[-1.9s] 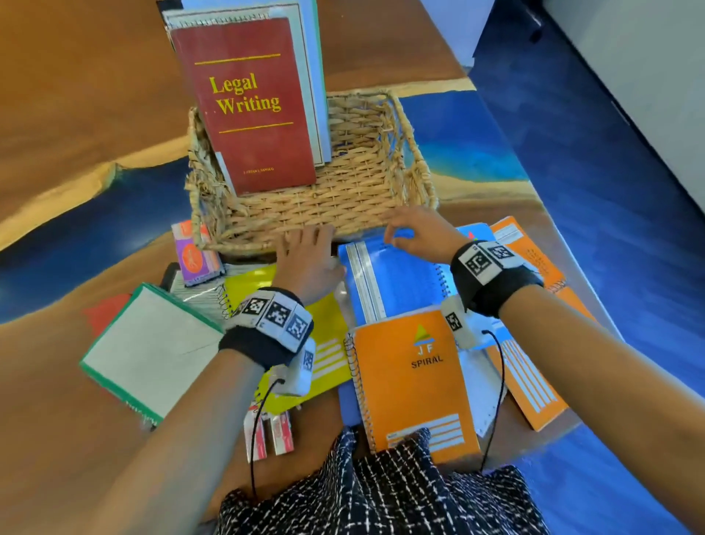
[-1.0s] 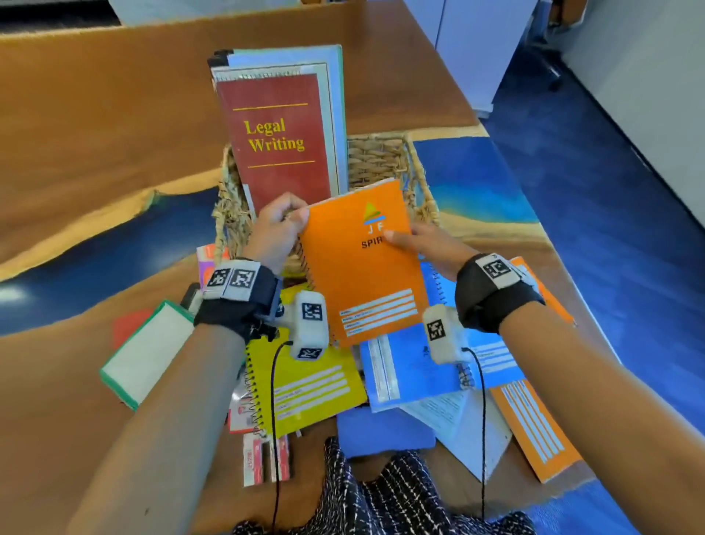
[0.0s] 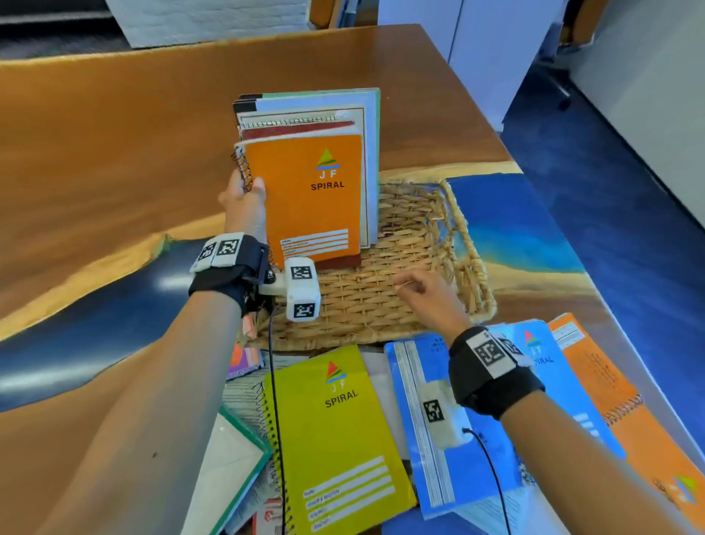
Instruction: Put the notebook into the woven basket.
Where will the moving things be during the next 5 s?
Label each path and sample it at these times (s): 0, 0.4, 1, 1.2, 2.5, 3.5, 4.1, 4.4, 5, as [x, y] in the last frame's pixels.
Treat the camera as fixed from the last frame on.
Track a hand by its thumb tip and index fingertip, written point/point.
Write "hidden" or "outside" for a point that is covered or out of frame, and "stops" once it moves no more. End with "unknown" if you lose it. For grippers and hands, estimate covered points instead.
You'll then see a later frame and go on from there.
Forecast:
orange spiral notebook: [306, 199] [307, 215] [311, 163] stops
blue spiral notebook: [474, 425] [474, 425] [474, 425] [467, 404] [427, 357] [368, 282] [312, 224] [310, 211] [311, 224]
left hand: [256, 178]/[243, 167] [260, 200]/[253, 189] [345, 240]/[354, 237] [416, 333]/[421, 349] [425, 290]/[396, 302] [360, 235]/[360, 249] [274, 203]/[275, 195] [271, 197]/[275, 187] [260, 222]/[263, 209]
right hand: [394, 284]/[390, 282] [394, 287]/[389, 291] [433, 318]/[437, 330] [469, 326]/[451, 308] [437, 275]/[467, 294] [408, 270]/[390, 300] [382, 311]/[402, 338] [383, 309]/[392, 325] [386, 311]/[410, 332]

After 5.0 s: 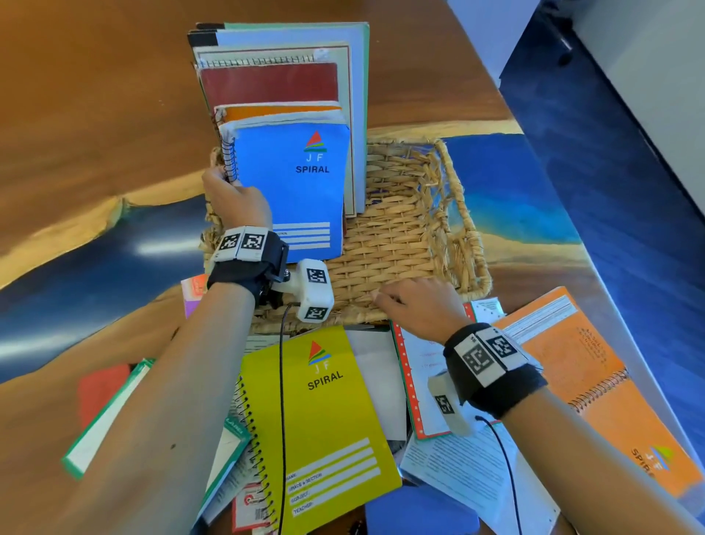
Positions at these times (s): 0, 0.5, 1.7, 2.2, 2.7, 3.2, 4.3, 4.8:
blue spiral notebook: [289, 190] [287, 188] [278, 117] stops
yellow spiral notebook: [317, 425] [317, 425] [332, 399] [342, 418] [323, 298] [320, 233] [285, 197] [288, 196]
left hand: [229, 187]/[232, 171] [235, 196]/[230, 175] [297, 371]/[229, 355] [281, 372]/[258, 358] [223, 261]/[223, 271] [219, 258]/[197, 250] [284, 279]/[282, 260] [275, 280]/[265, 261]
right hand: [373, 288]/[398, 311] [372, 288]/[395, 310] [376, 330]/[362, 305] [381, 338]/[361, 310] [367, 323]/[354, 296] [363, 232]/[355, 218] [346, 225]/[338, 232] [333, 237]/[340, 228]

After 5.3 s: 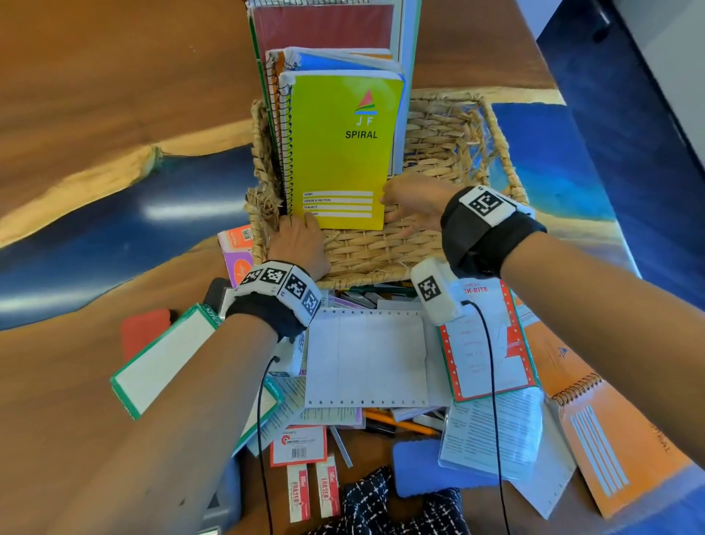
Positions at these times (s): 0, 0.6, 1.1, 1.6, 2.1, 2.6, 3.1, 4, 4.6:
yellow spiral notebook: [339, 151] [322, 82] stops
orange spiral notebook: [595, 403] [595, 403] [595, 403] [579, 373] [579, 364] [675, 281] [554, 205] [382, 129] [356, 168]
left hand: [320, 250]/[306, 211] [340, 238]/[327, 257] [442, 241]/[426, 267] [527, 246]/[495, 253] [523, 248]/[506, 240] [640, 250]/[537, 239] [504, 215]/[498, 209] [323, 143]/[292, 124] [302, 181]/[300, 157]
right hand: [382, 200]/[381, 196] [420, 274]/[424, 282] [519, 280]/[492, 242] [623, 374]/[657, 341] [624, 350]/[640, 346] [678, 231]/outside [566, 215]/[663, 140] [441, 216]/[443, 226] [443, 222]/[446, 240]

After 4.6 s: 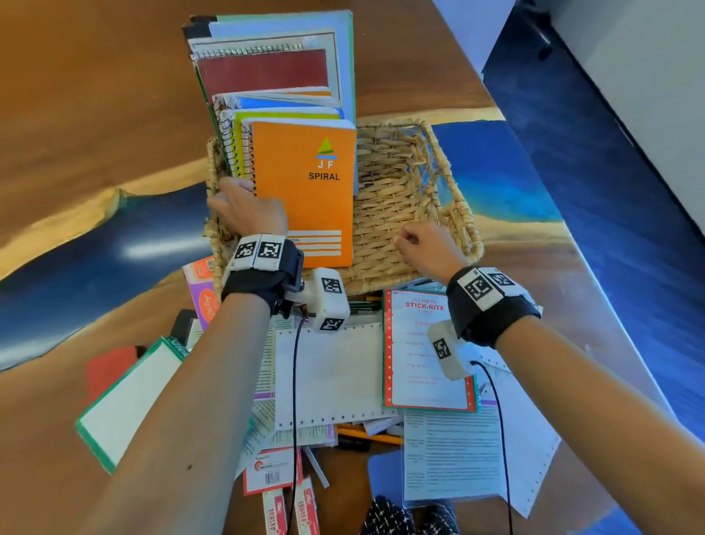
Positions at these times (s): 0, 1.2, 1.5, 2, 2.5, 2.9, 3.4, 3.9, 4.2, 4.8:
orange spiral notebook: [303, 193] [295, 195] [291, 194] [289, 196] [289, 142] stops
Stick-Rite label box: [427, 349] [427, 349] [427, 349] [427, 349] [423, 337] [415, 339] [402, 210] [326, 216] [299, 193] [297, 217]
left hand: [257, 209]/[252, 187] [237, 143]/[227, 133] [229, 143]/[223, 133] [246, 180]/[219, 157] [344, 271]/[346, 293] [343, 271]/[342, 300] [308, 206]/[344, 241] [289, 207]/[289, 189] [253, 186]/[249, 176] [250, 209]/[247, 195]
right hand: [396, 235]/[399, 252] [395, 237]/[397, 251] [393, 240]/[396, 252] [382, 262]/[405, 282] [421, 337]/[461, 289] [442, 344]/[454, 331] [440, 222]/[447, 199] [368, 227]/[362, 206] [343, 223]/[343, 191] [336, 242]/[332, 218]

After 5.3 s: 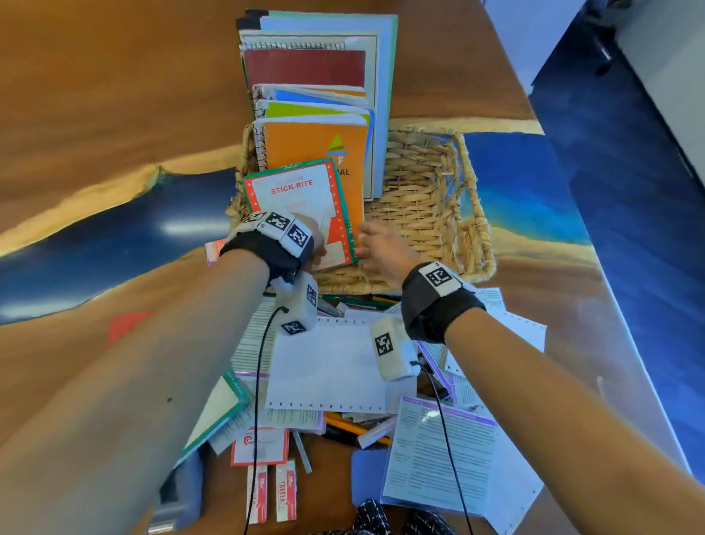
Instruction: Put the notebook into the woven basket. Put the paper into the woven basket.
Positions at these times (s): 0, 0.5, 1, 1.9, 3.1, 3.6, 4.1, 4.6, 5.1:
Stick-Rite label box: [305, 194] [298, 178] [307, 199] [341, 207] [324, 216] [312, 166] stops
green-edged white box: [215, 410] [215, 410] [215, 410] [215, 410] [215, 410] [215, 410] [202, 389] [251, 336] [326, 217]
right hand: [359, 235]/[350, 229] [353, 250]/[342, 248] [353, 255]/[340, 255] [349, 277]/[372, 298] [352, 273]/[377, 299] [350, 313]/[349, 279] [315, 337]/[324, 305] [289, 291]/[301, 292] [368, 218]/[399, 205]

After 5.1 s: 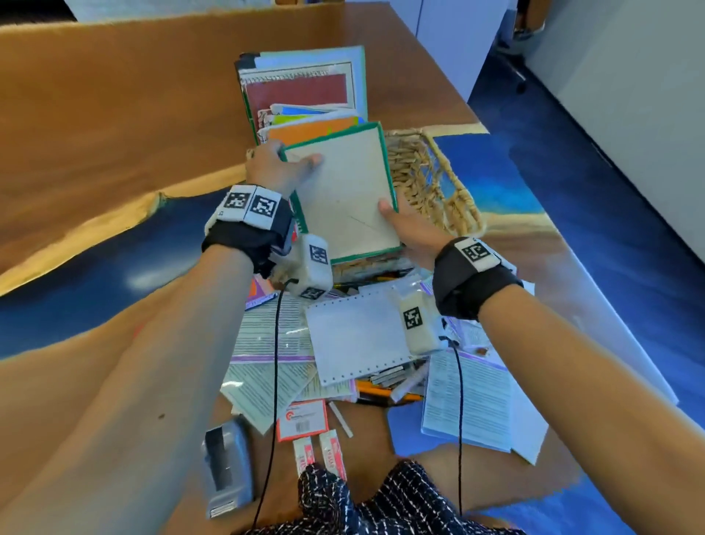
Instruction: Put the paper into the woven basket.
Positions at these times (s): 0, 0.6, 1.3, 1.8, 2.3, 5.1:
green-edged white box: [342, 193] [323, 212] stops
white perforated paper: [358, 333] [358, 333] [358, 333] [358, 333] [374, 331] [320, 213]
left hand: [329, 146]/[290, 161] [297, 192]/[277, 154] [286, 207]/[293, 158] [282, 207]/[285, 154] [393, 283]/[371, 288] [324, 240]/[317, 258]
right hand: [371, 195]/[390, 189] [354, 220]/[359, 216] [351, 231]/[356, 223] [365, 234]/[357, 219] [429, 242]/[408, 247] [365, 220]/[351, 215]

